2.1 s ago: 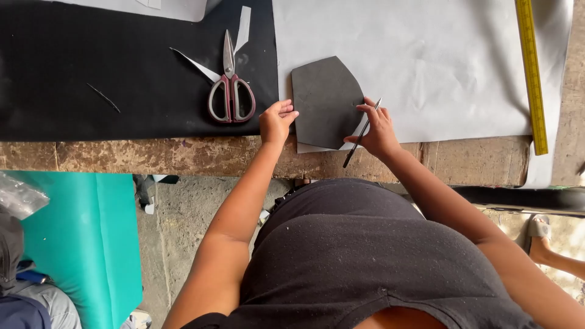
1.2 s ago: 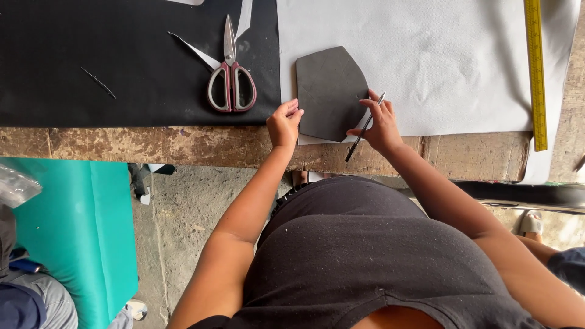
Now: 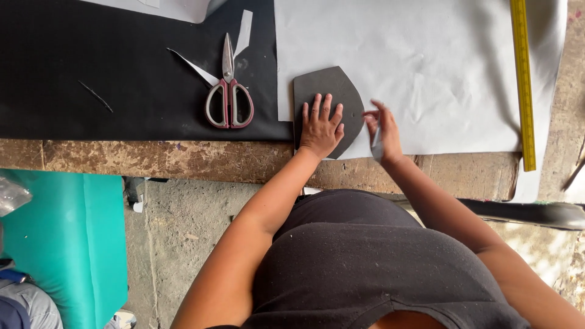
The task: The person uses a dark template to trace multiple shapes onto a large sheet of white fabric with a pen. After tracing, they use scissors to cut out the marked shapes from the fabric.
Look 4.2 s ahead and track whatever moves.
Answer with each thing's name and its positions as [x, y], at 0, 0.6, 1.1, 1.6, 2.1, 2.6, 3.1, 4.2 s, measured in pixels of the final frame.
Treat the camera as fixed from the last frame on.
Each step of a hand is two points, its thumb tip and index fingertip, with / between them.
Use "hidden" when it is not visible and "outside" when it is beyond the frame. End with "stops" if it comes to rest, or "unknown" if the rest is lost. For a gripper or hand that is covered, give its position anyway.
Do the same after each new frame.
black and silver pen: [377, 139] [301, 96] [293, 107] [311, 60] [328, 66] [369, 87] [371, 162] [318, 170]
left hand: [343, 124]/[341, 106] [355, 121]/[335, 105] [355, 124]/[338, 116] [350, 129]/[346, 102] [349, 128]/[346, 101] [355, 134]/[346, 102] [352, 132]/[344, 101] [325, 150]/[342, 101]
right hand: [366, 117]/[372, 100] [291, 112]/[295, 112] [292, 116]/[298, 114] [301, 70]/[304, 75] [318, 72]/[323, 74] [355, 84]/[358, 89] [356, 151]/[359, 155] [308, 162]/[308, 164]

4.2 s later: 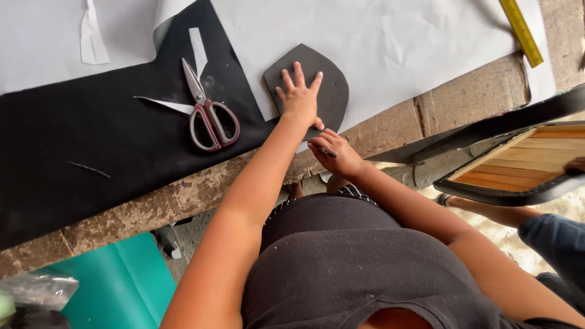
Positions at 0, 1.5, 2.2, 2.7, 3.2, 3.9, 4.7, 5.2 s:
dark gray template: [307, 90] [347, 67] [344, 65] [345, 64] [346, 56] stops
black and silver pen: [323, 149] [390, 65] [384, 60] [383, 61] [325, 82] [328, 72] [328, 19] [385, 22]
large white fabric sheet: [379, 46] [358, 38] [356, 27] stops
left hand: [323, 127]/[319, 72] [233, 84]/[223, 86] [375, 82]/[363, 57] [373, 83]/[360, 57] [369, 86]/[360, 59] [375, 82]/[368, 55] [361, 89]/[358, 52] [362, 88]/[361, 46]
right hand: [310, 145]/[311, 146] [372, 70]/[383, 60] [370, 68]/[379, 58] [370, 70]/[378, 58] [324, 90]/[320, 86] [324, 86]/[331, 83] [316, 29]/[319, 26] [370, 22]/[374, 28]

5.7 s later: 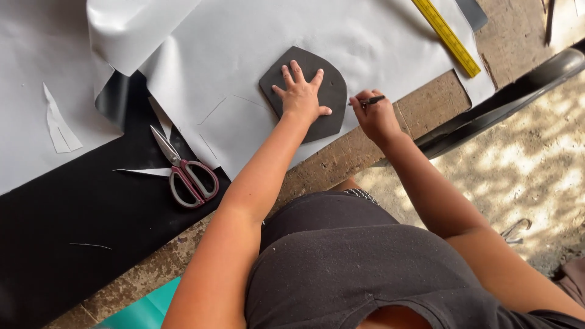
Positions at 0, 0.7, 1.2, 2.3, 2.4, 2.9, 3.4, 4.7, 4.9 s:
dark gray template: [304, 93] [304, 93] [304, 93] [304, 93] [304, 93] [384, 41] [232, 97] [219, 128] [220, 129]
black and silver pen: [367, 101] [321, 154] [333, 146] outside outside [432, 15] [288, 84] [265, 107] [264, 108]
large white fabric sheet: [315, 55] [315, 55] [315, 55] [315, 55] [315, 55] [298, 74] [333, 72] stops
yellow ruler: [446, 37] [446, 37] [446, 37] outside outside stops
left hand: [328, 112]/[319, 74] [330, 111]/[320, 69] [328, 111]/[318, 69] [374, 131]/[372, 104] [360, 139]/[363, 117] [388, 145]/[388, 146] [249, 151]/[251, 154] [218, 150]/[206, 141] [218, 151]/[206, 142]
right hand: [351, 99]/[357, 102] [304, 151]/[307, 151] [318, 143]/[321, 144] outside [454, 9]/outside [408, 19]/[426, 9] [268, 94]/[282, 80] [259, 124]/[259, 110] [259, 124]/[259, 111]

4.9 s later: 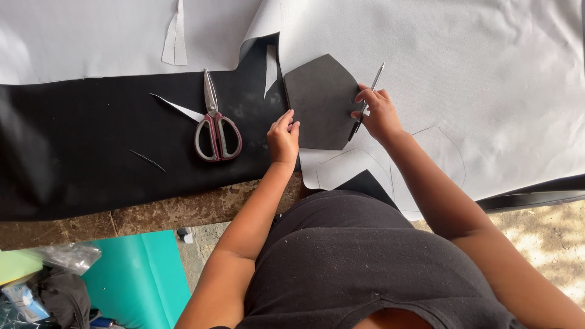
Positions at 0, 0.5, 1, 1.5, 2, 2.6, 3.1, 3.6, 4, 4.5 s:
dark gray template: [322, 103] [323, 103] [322, 104] [322, 104] [322, 104] [322, 104] [322, 104] [322, 104] [327, 103] [339, 100]
black and silver pen: [367, 101] [376, 76] [307, 43] [315, 48] [356, 55] [378, 124] [322, 156] [335, 157] [381, 107] [417, 95]
left hand: [298, 124]/[292, 111] [294, 125]/[297, 107] [334, 130]/[331, 93] [325, 109]/[326, 97] [328, 119]/[336, 94] [329, 128]/[339, 92] [330, 127]/[338, 91] [331, 127]/[339, 90] [307, 130]/[307, 115] [326, 116]/[318, 97]
right hand: [353, 114]/[360, 102] [364, 63]/[366, 52] [292, 54]/[294, 58] [303, 57]/[305, 57] [343, 61]/[344, 64] [364, 121]/[365, 122] [308, 154]/[308, 154] [325, 157]/[325, 156] [371, 102]/[377, 100] [399, 96]/[414, 91]

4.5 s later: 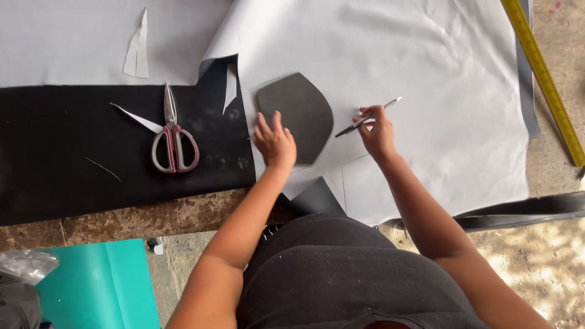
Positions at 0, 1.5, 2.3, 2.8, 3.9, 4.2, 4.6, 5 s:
dark gray template: [294, 118] [351, 106] stops
black and silver pen: [368, 117] [395, 106] [368, 102] [329, 121] [341, 53] [379, 43] [384, 46] [401, 117]
left hand: [286, 132]/[278, 114] [327, 156]/[332, 141] [368, 154]/[370, 134] [366, 157]/[367, 149] [359, 143]/[368, 114] stops
right hand: [351, 116]/[365, 113] [378, 111]/[389, 102] [351, 106]/[346, 105] [323, 131]/[325, 130] [327, 58]/[328, 62] [369, 47]/[369, 51] [372, 52]/[372, 56] [392, 111]/[393, 112]

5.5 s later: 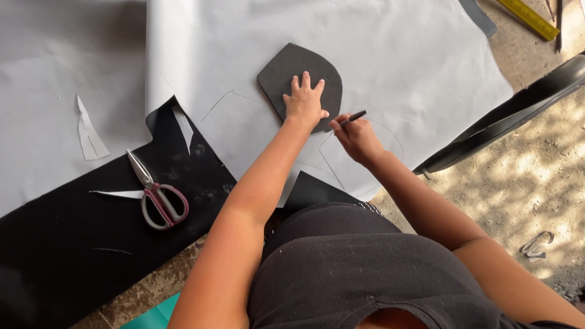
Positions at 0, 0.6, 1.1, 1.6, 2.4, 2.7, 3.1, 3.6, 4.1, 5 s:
dark gray template: [301, 87] [301, 87] [320, 87] [379, 39] [376, 44] [375, 43] [376, 34] stops
black and silver pen: [347, 121] [345, 128] [375, 94] [419, 44] [414, 39] [413, 39] [416, 22] [348, 63] [355, 73] outside
left hand: [325, 115]/[321, 84] [308, 122]/[319, 86] [308, 117]/[306, 101] [357, 83]/[357, 70] [352, 99]/[352, 86] [353, 98]/[352, 86] [394, 97]/[394, 83] [394, 91]/[393, 74] [385, 99]/[394, 78] [380, 68]/[391, 47]
right hand: [333, 123]/[334, 124] [332, 125]/[334, 125] [366, 91]/[368, 86] [399, 64]/[411, 38] [400, 63]/[405, 35] [400, 61]/[403, 34] [407, 18]/[402, 12] [350, 78]/[355, 81] [349, 83]/[358, 82] outside

